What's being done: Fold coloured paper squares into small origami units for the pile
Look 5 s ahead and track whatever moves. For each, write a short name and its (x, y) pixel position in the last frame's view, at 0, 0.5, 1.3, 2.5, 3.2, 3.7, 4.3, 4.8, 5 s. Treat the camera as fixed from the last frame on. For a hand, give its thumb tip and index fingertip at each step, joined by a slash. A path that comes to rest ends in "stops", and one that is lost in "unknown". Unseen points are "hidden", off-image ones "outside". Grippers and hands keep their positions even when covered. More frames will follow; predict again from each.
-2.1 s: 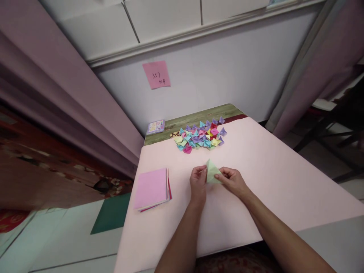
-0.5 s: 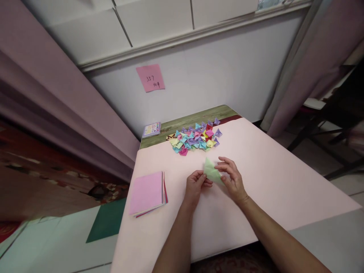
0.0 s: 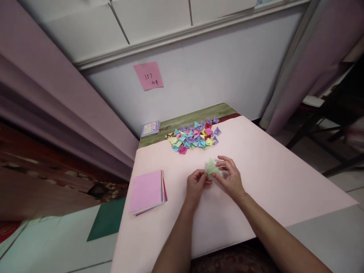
light green origami paper: (212, 169) (214, 171) (213, 169) (210, 169) (209, 167) (208, 169) (207, 177) (202, 169) (199, 167)
left hand: (208, 174)/(208, 175) (209, 174)/(210, 176) (207, 173)/(207, 173) (203, 171)/(206, 167) (207, 174)/(208, 177) (209, 175)/(207, 176) (204, 172)/(203, 178) (204, 172)/(204, 170) (199, 170)/(200, 168)
right hand: (213, 173)/(216, 167) (213, 175)/(219, 173) (211, 178)/(217, 170) (208, 178)/(207, 174) (217, 172)/(221, 159) unknown

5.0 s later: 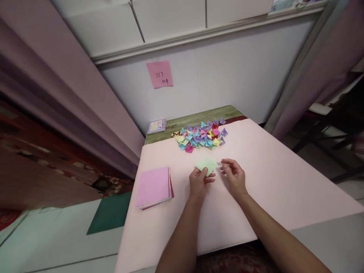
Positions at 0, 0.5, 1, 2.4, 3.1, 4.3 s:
light green origami paper: (207, 165) (211, 168) (215, 169) (209, 167) (209, 170) (213, 168)
left hand: (208, 168)/(208, 166) (215, 171)/(214, 169) (218, 173)/(217, 172) (212, 171)/(211, 169) (205, 167)/(204, 165) (216, 173)/(212, 173)
right hand: (225, 165)/(223, 161) (218, 170)/(218, 165) (219, 170)/(219, 160) (218, 172)/(214, 172) (215, 174)/(214, 169) (218, 169)/(217, 163)

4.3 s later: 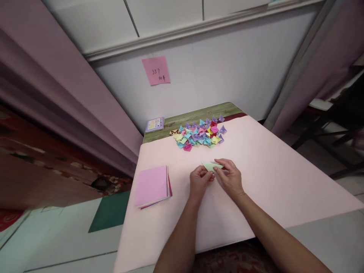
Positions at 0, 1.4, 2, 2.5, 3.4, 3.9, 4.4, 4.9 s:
right hand: (216, 167)/(215, 161) (215, 169)/(214, 167) (215, 170)/(215, 169) (215, 170)/(216, 169) (214, 170)/(215, 170) (214, 169)/(214, 169) (214, 170)/(213, 169) (212, 171)/(211, 170)

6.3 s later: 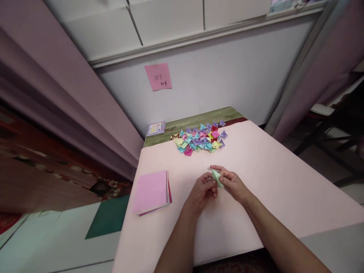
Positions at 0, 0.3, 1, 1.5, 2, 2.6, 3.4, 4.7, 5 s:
left hand: (217, 181)/(217, 180) (217, 181)/(219, 183) (212, 175)/(212, 180) (212, 175)/(206, 169) (217, 178)/(215, 180) (213, 176)/(216, 177) (217, 179)/(215, 177) (216, 178)/(213, 178) (214, 177)/(210, 175)
right hand: (219, 179)/(219, 184) (220, 178)/(222, 183) (218, 175)/(219, 179) (214, 177)/(216, 173) (215, 178)/(214, 174) (214, 179)/(214, 176) (216, 176)/(216, 173) (215, 176)/(214, 173) (217, 175)/(213, 171)

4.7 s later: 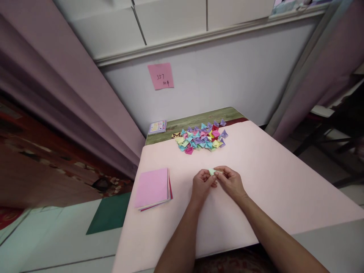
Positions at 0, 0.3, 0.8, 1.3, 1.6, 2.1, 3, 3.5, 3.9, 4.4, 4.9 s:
light green origami paper: (212, 172) (210, 172) (211, 174) (217, 178) (218, 177) (216, 175) (215, 176) (214, 176) (214, 179) (217, 172) (217, 173)
left hand: (216, 175)/(212, 175) (214, 174)/(210, 172) (214, 177)/(210, 167) (216, 177)/(215, 177) (215, 174)/(216, 179) (216, 175)/(212, 175) (216, 179)/(214, 175) (212, 178)/(215, 175) (213, 179)/(214, 180) (201, 171)/(199, 166) (214, 179)/(218, 170)
right hand: (215, 173)/(214, 171) (217, 172)/(213, 169) (214, 176)/(214, 178) (219, 175)/(219, 180) (220, 175)/(221, 181) (216, 176)/(217, 176) (216, 178)/(216, 175) (217, 176)/(214, 175) (216, 178)/(215, 178) (230, 168)/(225, 164) (222, 171)/(218, 166)

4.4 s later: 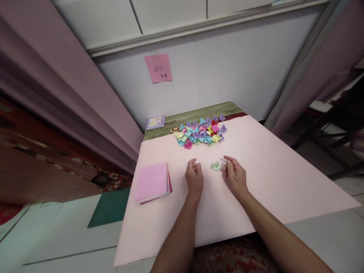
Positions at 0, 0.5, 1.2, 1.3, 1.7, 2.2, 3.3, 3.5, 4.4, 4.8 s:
light green origami paper: (216, 166) (216, 167) (214, 173) (214, 172) (216, 172) (217, 172) (212, 172) (212, 172) (215, 170) (215, 170)
left hand: (200, 165)/(198, 160) (212, 173)/(217, 164) (210, 172)/(214, 171) (208, 172)/(213, 169) (217, 176)/(217, 175) (212, 172)/(211, 175) (208, 174)/(210, 174) (209, 174)/(212, 174) (212, 172)/(212, 171) (211, 171)/(213, 171)
right hand: (228, 162)/(224, 158) (221, 165)/(216, 160) (220, 168)/(215, 163) (224, 166)/(219, 162) (220, 168)/(215, 164) (224, 169)/(220, 167) (216, 173)/(215, 173) (216, 173)/(215, 172) (218, 172)/(213, 172) (219, 170)/(218, 171)

